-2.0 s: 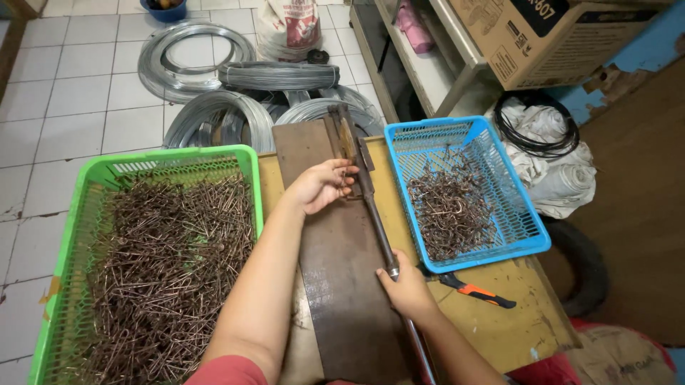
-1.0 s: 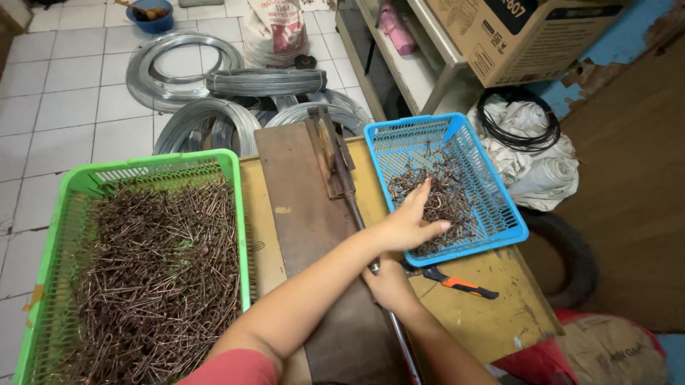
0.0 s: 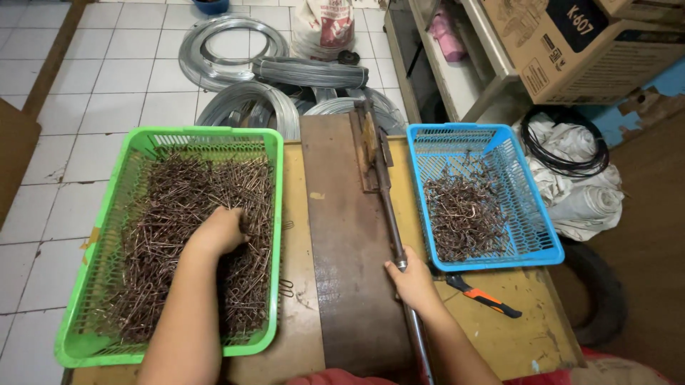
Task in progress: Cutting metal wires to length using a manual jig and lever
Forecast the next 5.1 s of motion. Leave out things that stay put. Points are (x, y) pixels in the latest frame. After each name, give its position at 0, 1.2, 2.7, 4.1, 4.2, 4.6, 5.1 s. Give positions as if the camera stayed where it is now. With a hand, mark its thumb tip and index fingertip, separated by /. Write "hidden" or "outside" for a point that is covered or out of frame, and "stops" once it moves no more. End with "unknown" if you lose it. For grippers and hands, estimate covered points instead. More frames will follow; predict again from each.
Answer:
long steel jig lever: (396, 242) (398, 242) (398, 241) (398, 242) (397, 242) (414, 202) (418, 198)
bent copper wire piece: hidden hidden (240, 164) (348, 248) (349, 247) (337, 199) (351, 159)
left hand: (248, 241)/(241, 222) (257, 229)/(253, 229) (232, 176)/(237, 163) (343, 255)/(347, 249) (341, 254)/(346, 248) (334, 203)/(333, 200) (341, 160)/(345, 160)
right hand: (386, 266)/(391, 253) (388, 264)/(391, 250) (389, 264)/(390, 251) (389, 264)/(402, 230) (389, 264)/(401, 231) (417, 223)/(413, 194) (417, 218)/(413, 191)

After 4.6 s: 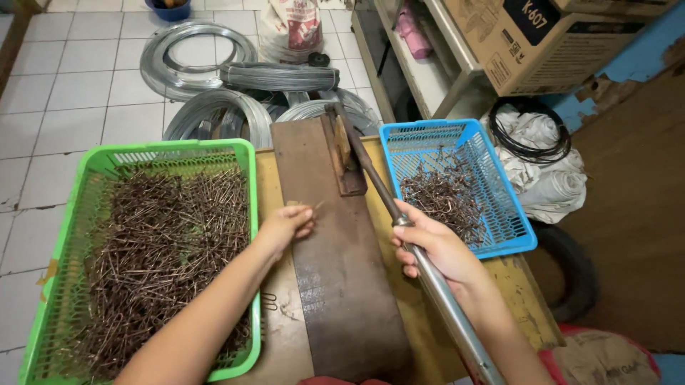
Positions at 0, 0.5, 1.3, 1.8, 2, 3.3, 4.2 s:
long steel jig lever: (392, 207) (395, 204) (393, 208) (392, 209) (390, 216) (383, 240) (380, 238)
bent copper wire piece: (316, 207) (326, 165) (333, 163) (342, 162) (344, 162) (360, 151) (362, 154)
left hand: (313, 213)/(312, 209) (316, 167)/(320, 167) (321, 159)/(328, 163) (334, 155)/(335, 161) (335, 156)/(335, 162) (369, 155)/(361, 147) (425, 217)/(423, 184)
right hand: (396, 230)/(390, 199) (396, 225)/(390, 196) (394, 231)/(390, 202) (393, 232)/(388, 202) (392, 240)/(388, 208) (377, 250)/(383, 225) (371, 265)/(376, 256)

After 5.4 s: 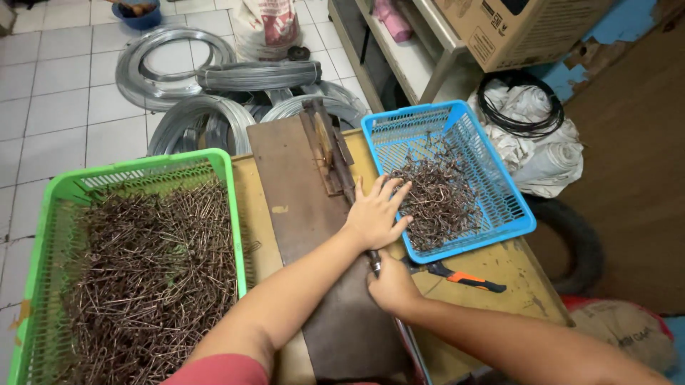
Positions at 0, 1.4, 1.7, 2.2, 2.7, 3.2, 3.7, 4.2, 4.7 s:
long steel jig lever: (368, 246) (371, 251) (372, 253) (380, 238) (380, 225) (377, 237) (376, 249) (374, 248) (376, 254)
bent copper wire piece: (334, 157) (326, 157) (324, 160) (323, 165) (323, 170) (334, 182) (339, 180) hidden hidden
left hand: (412, 218)/(410, 183) (318, 163)/(319, 164) (319, 165)/(319, 165) (319, 166)/(318, 169) (326, 176)/(324, 172) (332, 178)/(329, 178) (337, 174)/(340, 177) (403, 241)/(414, 239) (414, 237)/(418, 229)
right hand: (372, 271)/(369, 255) (362, 269)/(368, 262) (367, 267)/(372, 252) (385, 252)/(383, 221) (385, 239)/(382, 210) (376, 258)/(378, 226) (370, 269)/(376, 241) (366, 267)/(371, 281) (367, 266)/(374, 281)

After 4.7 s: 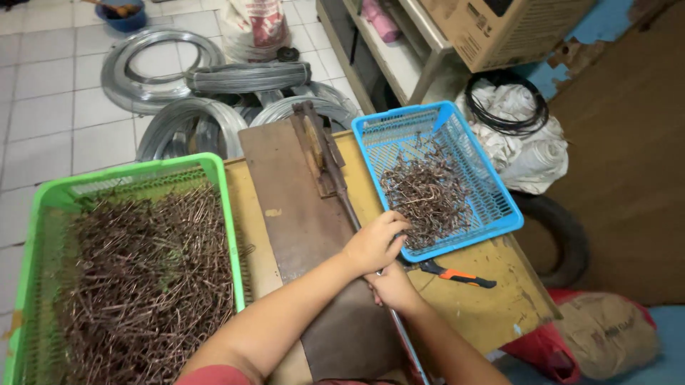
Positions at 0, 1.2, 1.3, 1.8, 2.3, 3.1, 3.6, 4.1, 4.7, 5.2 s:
long steel jig lever: (369, 255) (364, 242) (363, 241) (365, 241) (363, 238) (363, 239) (365, 241) (364, 241) (366, 248) (368, 242)
bent copper wire piece: hidden hidden hidden hidden hidden hidden (196, 206) (306, 222) (310, 248) (291, 210)
left hand: (406, 237)/(410, 229) (225, 229)/(202, 225) (218, 233)/(206, 229) (219, 229)/(204, 232) (213, 222)/(200, 226) (201, 212)/(194, 202) (201, 212)/(192, 200) (301, 241)/(302, 225) (302, 251)/(303, 247) (281, 213)/(279, 206)
right hand: (361, 267)/(369, 281) (359, 267)/(357, 251) (359, 267)/(356, 252) (359, 265)/(355, 253) (359, 266)/(359, 250) (359, 264)/(361, 249) (358, 266)/(361, 249) (359, 266)/(360, 250) (359, 269)/(369, 234) (362, 263)/(369, 229)

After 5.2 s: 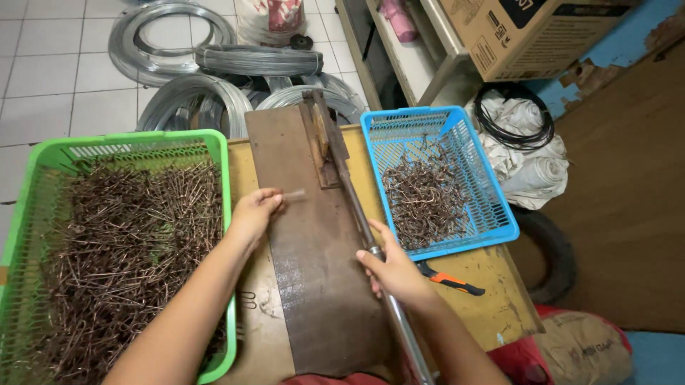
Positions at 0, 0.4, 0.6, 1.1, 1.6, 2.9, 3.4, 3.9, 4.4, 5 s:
bent copper wire piece: (293, 195) (313, 160) (313, 158) (325, 151) stops
left hand: (283, 197)/(281, 189) (302, 163)/(302, 164) (303, 161)/(305, 163) (319, 149)/(319, 151) (314, 159)/(321, 149) (319, 152)/(319, 151) stops
right hand: (360, 253)/(369, 221) (367, 240)/(374, 207) (364, 241)/(373, 208) (359, 252)/(367, 217) (363, 253)/(367, 221) (364, 256)/(371, 221) (361, 253)/(362, 238) (353, 257)/(354, 259) stops

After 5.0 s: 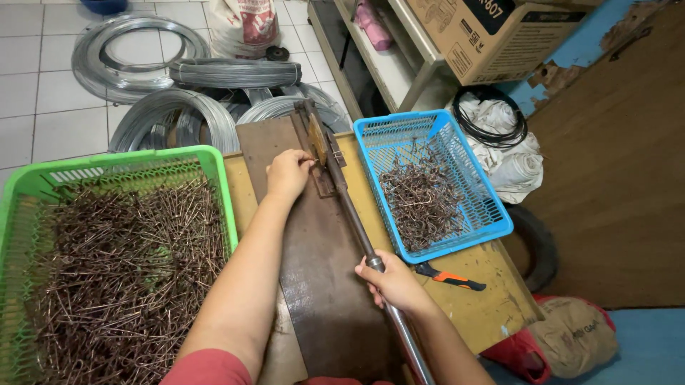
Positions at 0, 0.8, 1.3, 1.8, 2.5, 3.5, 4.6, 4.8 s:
left hand: (311, 162)/(312, 160) (417, 223)/(415, 188) (419, 221)/(417, 190) (417, 226)/(417, 195) (413, 229)/(415, 197) (412, 228)/(410, 197) (309, 173)/(288, 149) (305, 168)/(312, 157)
right hand: (358, 268)/(360, 270) (359, 267)/(363, 259) (357, 273)/(374, 238) (358, 265)/(372, 248) (358, 263)/(368, 254) (361, 264)/(373, 257) (360, 272)/(373, 233) (357, 272)/(367, 234)

